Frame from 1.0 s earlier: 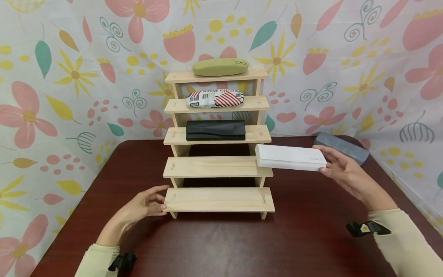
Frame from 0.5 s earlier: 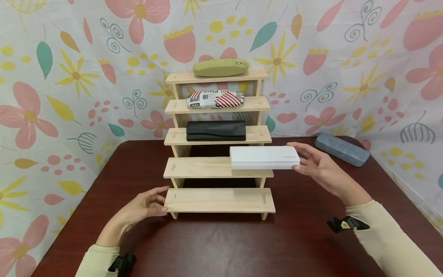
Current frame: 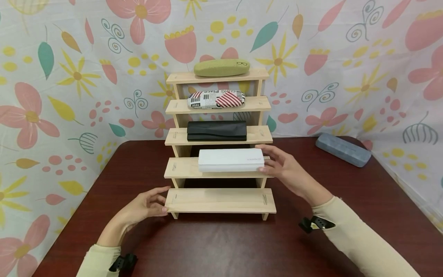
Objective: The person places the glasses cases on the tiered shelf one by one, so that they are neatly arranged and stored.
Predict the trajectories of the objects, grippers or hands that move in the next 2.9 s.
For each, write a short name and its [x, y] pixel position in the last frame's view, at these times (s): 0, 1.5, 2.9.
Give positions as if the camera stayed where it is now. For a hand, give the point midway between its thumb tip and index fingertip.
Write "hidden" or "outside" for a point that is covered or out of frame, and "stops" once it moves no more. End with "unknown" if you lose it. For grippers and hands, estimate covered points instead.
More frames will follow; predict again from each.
white glasses case: [231, 160] [216, 164] [216, 164]
right hand: [264, 158] [248, 163] [341, 134]

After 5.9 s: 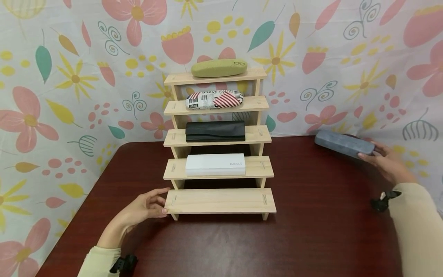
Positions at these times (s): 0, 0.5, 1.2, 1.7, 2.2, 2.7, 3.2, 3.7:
blue-gray glasses case: hidden hidden [332, 143] [324, 151] [311, 161] [289, 169] [252, 183] hidden

